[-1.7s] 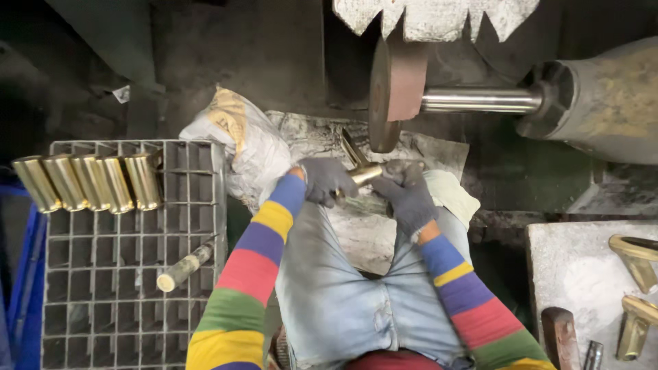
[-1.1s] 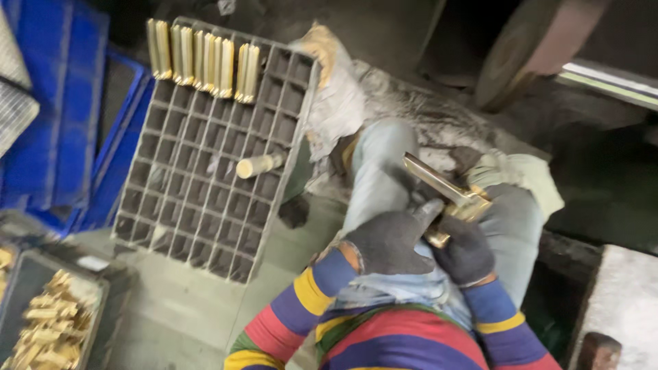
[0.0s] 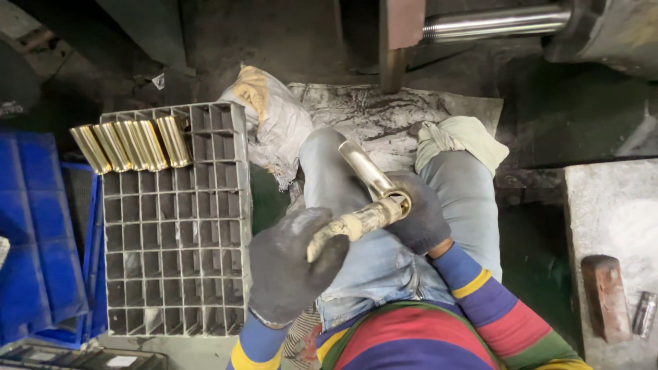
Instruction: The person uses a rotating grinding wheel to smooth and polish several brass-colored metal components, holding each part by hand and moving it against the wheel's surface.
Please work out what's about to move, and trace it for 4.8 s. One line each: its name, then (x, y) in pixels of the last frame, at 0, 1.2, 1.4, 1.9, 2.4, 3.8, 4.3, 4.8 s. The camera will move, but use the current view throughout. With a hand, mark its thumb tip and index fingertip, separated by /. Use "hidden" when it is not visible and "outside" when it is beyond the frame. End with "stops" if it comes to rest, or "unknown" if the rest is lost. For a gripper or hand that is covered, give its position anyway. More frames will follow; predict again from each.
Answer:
brass faucet body: (382, 190) (396, 184) (394, 187) (408, 172) (421, 155) (412, 143) (433, 176) (431, 182)
tape-wrapped wooden stick: (352, 226) (381, 208) (374, 202) (340, 224) (359, 208) (380, 181) (374, 178) (392, 181)
left hand: (343, 237)/(326, 214) (382, 243)/(373, 215) (379, 222)/(368, 192) (328, 174)/(323, 142) (339, 159)/(349, 146) (347, 158)/(350, 147) (343, 159)/(340, 145) (383, 168)/(378, 155)
right hand: (371, 213)/(381, 186) (394, 197)/(404, 171) (389, 206)/(397, 178) (397, 197)/(399, 178) (407, 177)/(413, 161) (404, 162)/(415, 164) (413, 189)/(423, 164) (425, 190)/(433, 169)

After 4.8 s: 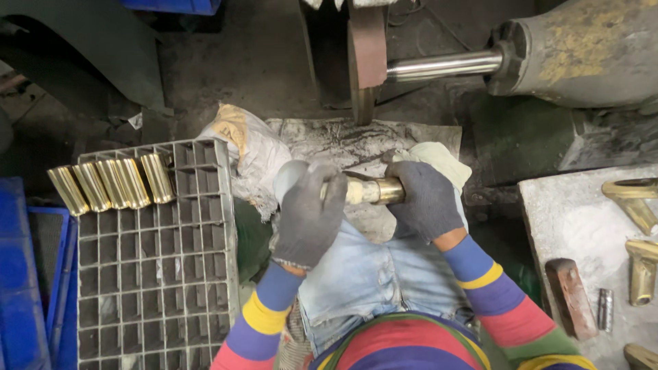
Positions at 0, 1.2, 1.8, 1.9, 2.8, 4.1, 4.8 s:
brass faucet body: (389, 190) (371, 152) (377, 146) (378, 146) (379, 144) (371, 147) (380, 142)
tape-wrapped wooden stick: (352, 191) (330, 162) (336, 151) (338, 150) (339, 148) (330, 156) (337, 145)
left hand: (343, 180)/(338, 170) (305, 143)/(317, 151) (313, 133)/(323, 140) (314, 129)/(324, 139) (315, 132)/(325, 138) (323, 163)/(317, 146) (319, 136)/(328, 140)
right hand: (385, 198)/(389, 178) (392, 159)/(392, 152) (397, 156)/(398, 152) (397, 156)/(398, 153) (396, 148)/(393, 147) (385, 145)/(384, 142) (400, 142)/(399, 144)

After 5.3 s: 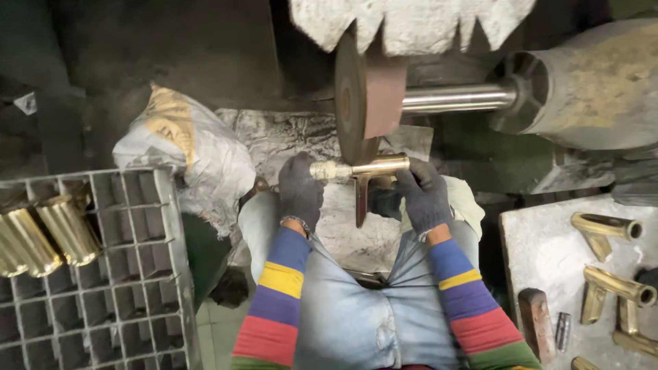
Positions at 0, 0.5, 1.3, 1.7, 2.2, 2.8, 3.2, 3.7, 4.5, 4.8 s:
brass faucet body: (376, 168) (392, 167) (389, 163) (385, 165) (362, 165) (367, 166) (370, 163) (358, 165) (378, 169) (379, 164)
tape-wrapped wooden stick: (327, 171) (341, 165) (334, 168) (335, 166) (312, 171) (319, 171) (324, 167) (314, 171) (329, 171) (330, 169)
left hand: (305, 160)/(312, 166) (328, 158)/(333, 155) (312, 150)/(325, 167) (311, 152)/(322, 159) (293, 157)/(306, 160) (295, 153)/(314, 161) (296, 153)/(315, 165) (287, 155)/(309, 166) (311, 161)/(313, 159) (317, 172)/(312, 163)
right hand: (399, 172)/(395, 166) (411, 177)/(408, 173) (406, 168)/(404, 163) (406, 167)/(403, 175) (387, 170)/(385, 173) (393, 170)/(391, 173) (395, 167)/(394, 165) (385, 171)/(385, 165) (396, 179)/(397, 173) (393, 177)/(394, 163)

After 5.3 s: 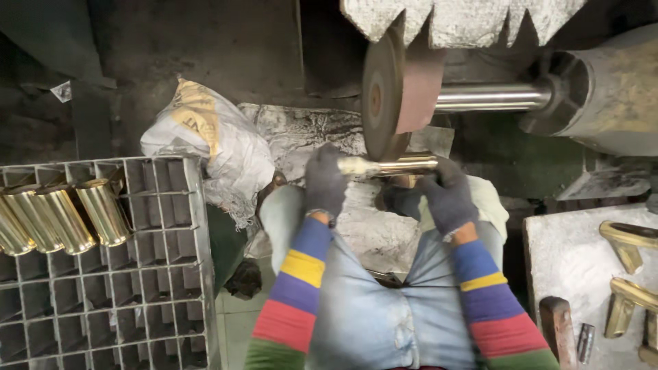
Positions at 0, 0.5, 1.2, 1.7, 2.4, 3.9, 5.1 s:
brass faucet body: (405, 164) (360, 174) (314, 248) (232, 160) (186, 148) (133, 213) (140, 198)
tape-wrapped wooden stick: (354, 166) (304, 179) (257, 268) (205, 284) (229, 295) (205, 285) (188, 277)
left hand: (337, 150)/(341, 155) (283, 176)/(283, 163) (200, 288)/(214, 277) (144, 294)/(164, 289) (175, 300)/(187, 301) (151, 296)/(171, 294) (159, 210)/(154, 210)
right hand: (419, 178)/(419, 160) (378, 185)/(382, 182) (350, 236)/(356, 225) (285, 155)/(270, 169) (227, 156)/(209, 164) (314, 239)/(299, 234) (370, 216)/(359, 201)

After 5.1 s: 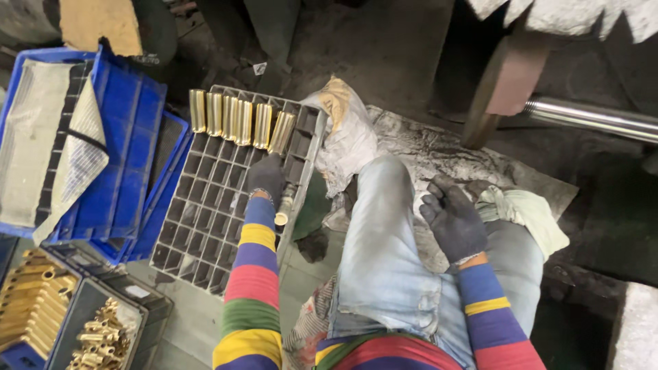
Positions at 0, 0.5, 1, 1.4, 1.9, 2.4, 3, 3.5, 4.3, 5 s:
brass faucet body: (282, 134) (276, 136) (275, 131) (290, 151) stops
reddish-brown polishing compound bar: hidden hidden hidden hidden outside outside outside (536, 275) (460, 219) (604, 339)
left hand: (282, 160)/(277, 161) (281, 172)/(275, 170) (281, 165)/(277, 163) (277, 173)/(278, 166) (325, 157)/(314, 148) (543, 228)/(540, 215) (537, 220)/(535, 210) (519, 220)/(523, 215) (450, 220)/(465, 221) (437, 233)/(442, 229)
right hand: (443, 197)/(435, 184) (435, 201)/(427, 188) (445, 197)/(433, 188) (437, 201)/(431, 189) (399, 226)/(401, 201) (599, 317)/(599, 307) outside (607, 302)/(603, 279) (454, 213)/(465, 226) (583, 353)/(627, 342)

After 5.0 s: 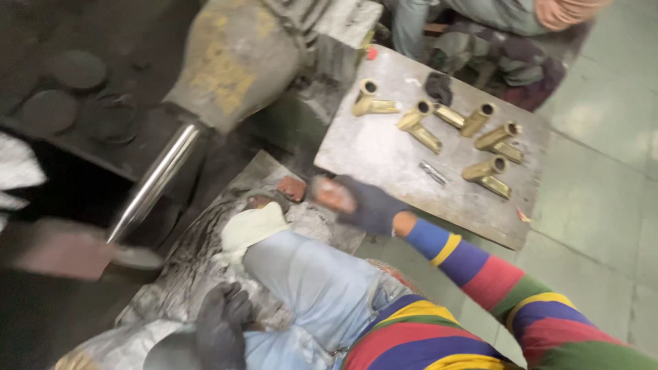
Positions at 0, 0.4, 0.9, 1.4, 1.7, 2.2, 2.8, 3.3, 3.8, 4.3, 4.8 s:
reddish-brown polishing compound bar: (335, 195) (425, 162) (439, 173) stops
brass faucet body: (486, 175) (486, 175) (522, 106) (581, 53) (295, 301) outside outside outside outside outside outside
left hand: (235, 300)/(235, 288) (246, 266)/(249, 258) (245, 246)/(249, 241) (267, 230)/(269, 224) (267, 261)/(270, 252) (245, 302)/(235, 298) (242, 268)/(240, 256) (238, 266)/(234, 254) (232, 277)/(230, 266) (250, 329)/(243, 329) (244, 305)/(240, 294)
right hand: (340, 222)/(336, 183) (424, 174)/(428, 150) (480, 143)/(502, 132) (443, 145)/(457, 124) (318, 291)/(291, 270) (275, 310)/(264, 283) (235, 309)/(235, 290) (233, 303)/(231, 283) (232, 316)/(224, 294) (289, 347)/(262, 324) (279, 319)/(268, 292)

